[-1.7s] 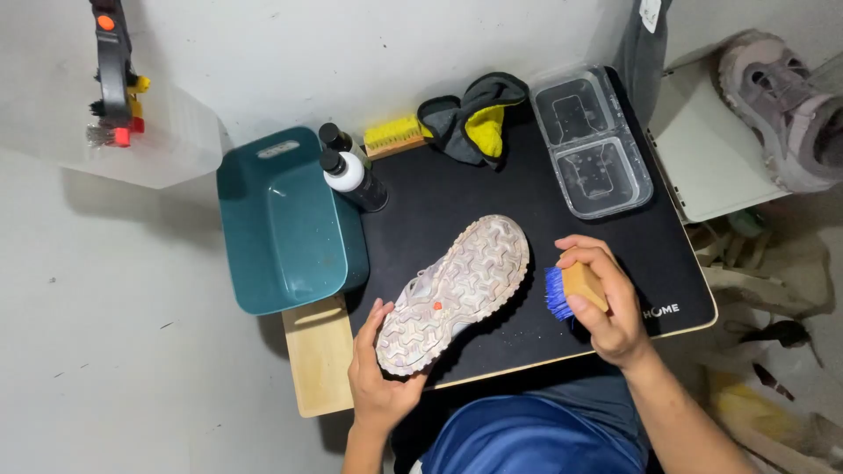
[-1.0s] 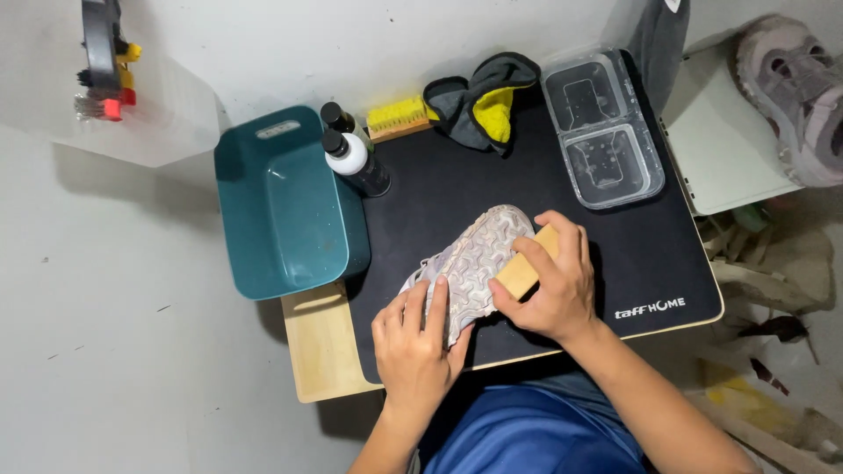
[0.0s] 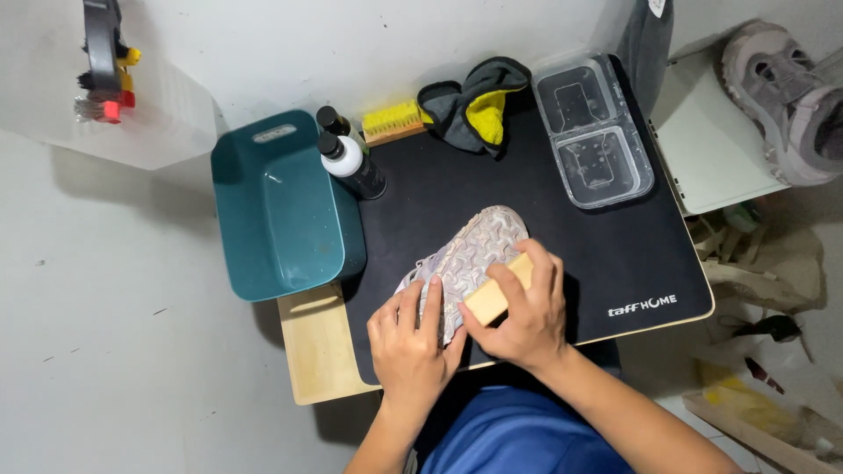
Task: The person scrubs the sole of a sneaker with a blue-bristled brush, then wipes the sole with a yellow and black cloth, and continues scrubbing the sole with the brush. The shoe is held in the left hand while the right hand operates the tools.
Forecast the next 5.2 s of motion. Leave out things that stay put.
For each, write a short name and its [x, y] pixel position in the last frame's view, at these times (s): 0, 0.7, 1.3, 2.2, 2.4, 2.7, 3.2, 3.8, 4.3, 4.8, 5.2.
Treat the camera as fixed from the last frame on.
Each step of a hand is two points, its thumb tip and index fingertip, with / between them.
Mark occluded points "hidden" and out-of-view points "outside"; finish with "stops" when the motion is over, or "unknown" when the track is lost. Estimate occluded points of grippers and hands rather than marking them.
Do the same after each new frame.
wooden brush with blue bristles: [498, 291] [508, 284] [524, 265] [525, 268] [477, 334] [510, 270] [492, 289] [479, 327] [481, 333] [493, 291] [468, 334]
left hand: [463, 317]/[435, 279] [465, 321]/[432, 283] [465, 321]/[434, 285] [465, 322]/[434, 286] [460, 328]/[433, 286] [462, 320]/[431, 287] [461, 324]/[431, 286] [459, 329]/[429, 287] [461, 326]/[430, 287] [460, 326]/[431, 287] [450, 330]/[430, 286]
right hand: [461, 298]/[491, 271] [473, 300]/[496, 268] [490, 278]/[515, 248] [488, 277]/[514, 249] [453, 362]/[462, 320] [475, 286]/[499, 256] [459, 306]/[479, 271] [458, 365]/[462, 313] [466, 372]/[463, 323] [466, 324]/[475, 278] [458, 371]/[448, 323]

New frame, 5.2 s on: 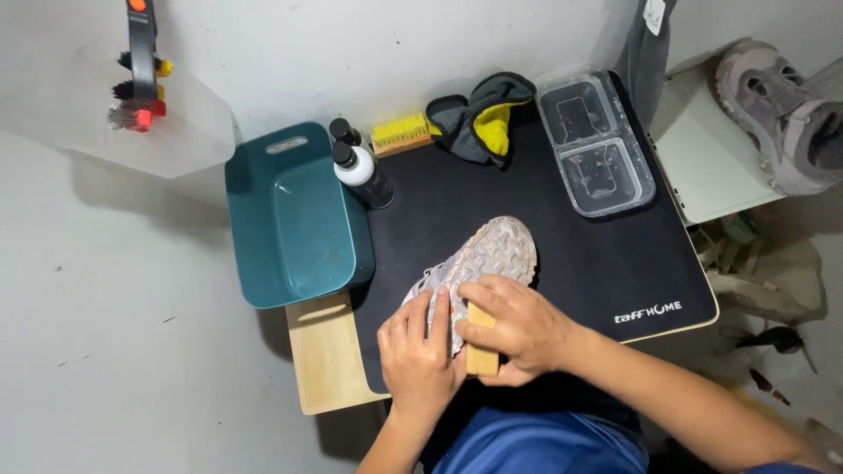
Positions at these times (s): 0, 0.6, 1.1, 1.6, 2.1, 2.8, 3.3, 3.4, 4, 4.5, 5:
pale pink-grey sneaker: [466, 287] [459, 293] [459, 291] [459, 295] [479, 304] [472, 293] [470, 292] [470, 291] stops
wooden brush with blue bristles: [482, 337] [493, 271] [486, 300] [548, 257] [562, 297] [509, 277] [511, 247] [503, 280] [491, 350] [493, 334] [498, 297]
left hand: [464, 333]/[444, 291] [470, 329]/[428, 288] [469, 331]/[424, 287] [455, 343]/[402, 306] [436, 344]/[438, 268] [478, 342]/[453, 266] [479, 338]/[453, 266] stops
right hand: [473, 374]/[462, 326] [467, 302]/[478, 260] [466, 332]/[467, 289] [530, 267]/[538, 234] [554, 310]/[545, 274] [492, 313]/[480, 263] [492, 285]/[489, 238] [486, 319]/[481, 270] [486, 397]/[469, 341] [482, 377]/[467, 330] [482, 333]/[487, 293]

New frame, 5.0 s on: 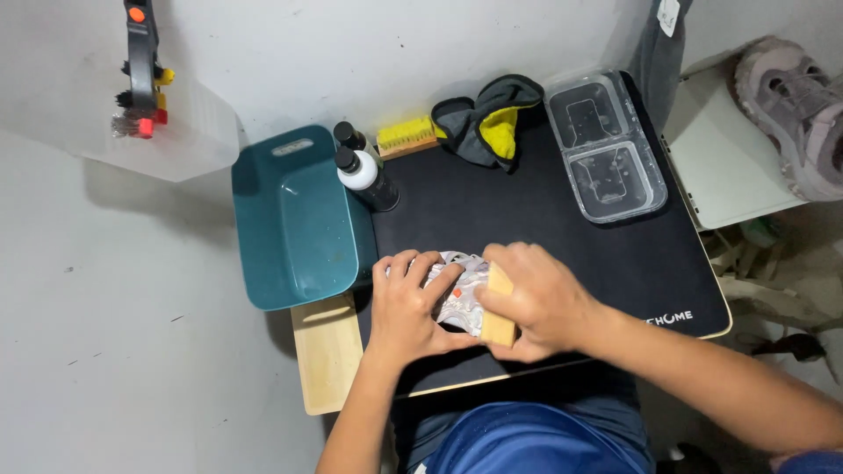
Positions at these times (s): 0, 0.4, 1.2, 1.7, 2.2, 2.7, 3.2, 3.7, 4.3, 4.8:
wooden brush with blue bristles: [499, 305] [496, 342] [505, 291] [495, 296] [497, 309] [486, 321] [523, 248] [566, 272] [568, 300] [538, 322]
left hand: [484, 342]/[460, 272] [486, 333]/[458, 271] [488, 344]/[460, 272] [486, 341]/[457, 271] [485, 341]/[457, 273] [485, 339]/[455, 271] [485, 342]/[457, 270] [478, 333]/[458, 271] [472, 346]/[456, 275] [468, 317]/[456, 254]
right hand: [483, 341]/[488, 300] [483, 379]/[477, 333] [487, 327]/[489, 281] [476, 331]/[480, 287] [479, 345]/[477, 298] [469, 361]/[465, 313] [495, 275]/[508, 230] [557, 290]/[558, 249] [556, 322]/[568, 277] [515, 351]/[534, 289]

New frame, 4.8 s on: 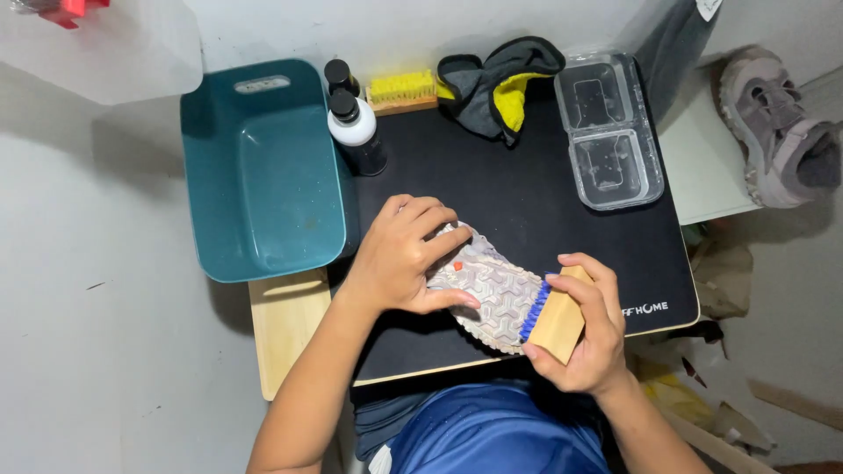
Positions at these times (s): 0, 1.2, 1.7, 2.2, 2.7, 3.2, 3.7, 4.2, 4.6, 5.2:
pale pink-grey sneaker: [474, 276] [458, 275] [459, 278] [477, 278] [498, 256] [491, 259] [489, 261] [484, 258] [481, 255] [484, 251]
wooden brush with blue bristles: [555, 316] [455, 325] [488, 308] [508, 325] [596, 322] [578, 326] [577, 332] [560, 312] [542, 232] [529, 247]
left hand: [480, 307]/[467, 234] [444, 256]/[450, 242] [448, 256]/[457, 242] [454, 259]/[452, 246] [499, 288]/[466, 222] [493, 300]/[466, 227] [490, 301]/[465, 228] [491, 296]/[463, 228] [485, 291]/[465, 227] [489, 289]/[464, 224]
right hand: [526, 346]/[552, 280] [419, 348]/[439, 306] [450, 331]/[474, 292] [471, 354]/[495, 306] [561, 339]/[592, 296] [533, 339]/[578, 299] [533, 345]/[582, 306] [516, 333]/[556, 281] [507, 263]/[529, 213] [500, 279]/[513, 228]

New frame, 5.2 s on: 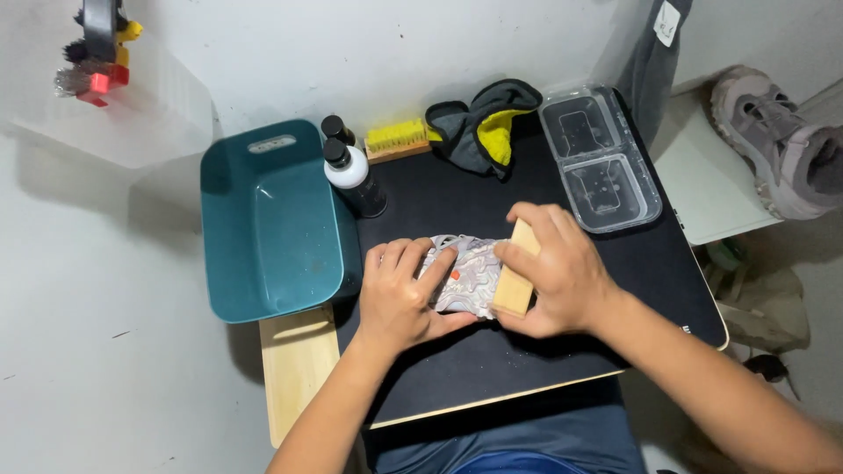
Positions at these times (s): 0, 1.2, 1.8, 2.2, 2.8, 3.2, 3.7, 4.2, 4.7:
pale pink-grey sneaker: [474, 276] [477, 269] [478, 269] [479, 272] [485, 267] [491, 296] [501, 327] [496, 318] [481, 316]
wooden brush with blue bristles: [518, 269] [520, 325] [523, 324] [525, 216] [582, 345] [609, 338] [619, 355] [567, 346] [531, 314]
left hand: [483, 315]/[452, 251] [485, 306]/[448, 248] [487, 309]/[452, 248] [487, 310]/[454, 249] [496, 306]/[452, 249] [480, 322]/[449, 265] [508, 329]/[491, 267] [479, 358]/[496, 255] [470, 363]/[490, 261]
right hand: [493, 303]/[499, 251] [509, 366]/[499, 320] [511, 363]/[499, 321] [494, 254]/[500, 207] [546, 378]/[559, 323] [581, 357]/[589, 313] [584, 371]/[596, 320] [514, 363]/[554, 316] [485, 329]/[520, 293]

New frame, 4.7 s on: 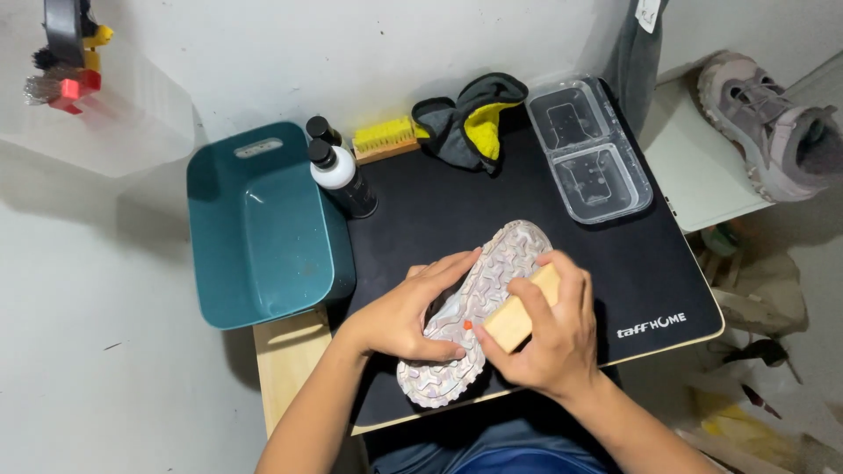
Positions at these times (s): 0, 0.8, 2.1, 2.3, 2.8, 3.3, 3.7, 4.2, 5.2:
wooden brush with blue bristles: [522, 309] [662, 280] [647, 292] stops
yellow and dark grey cloth: [469, 122] [469, 122] [469, 122] [469, 122] [469, 122] [480, 117] [471, 272] [583, 224] [514, 314]
left hand: [463, 362]/[480, 258] [466, 354]/[483, 251] [463, 345]/[479, 252] [463, 321]/[473, 245] [452, 290]/[467, 245] [445, 266]/[457, 236] [432, 259]/[444, 248] [454, 275]/[452, 234] [473, 307]/[481, 238]
right hand: [478, 326]/[512, 289] [646, 291]/[678, 258] [631, 334]/[667, 276] [623, 339]/[692, 258] [476, 132]/[534, 89] [500, 123]/[492, 107] [494, 248]/[493, 254] [551, 241]/[586, 204] [516, 372]/[512, 317]

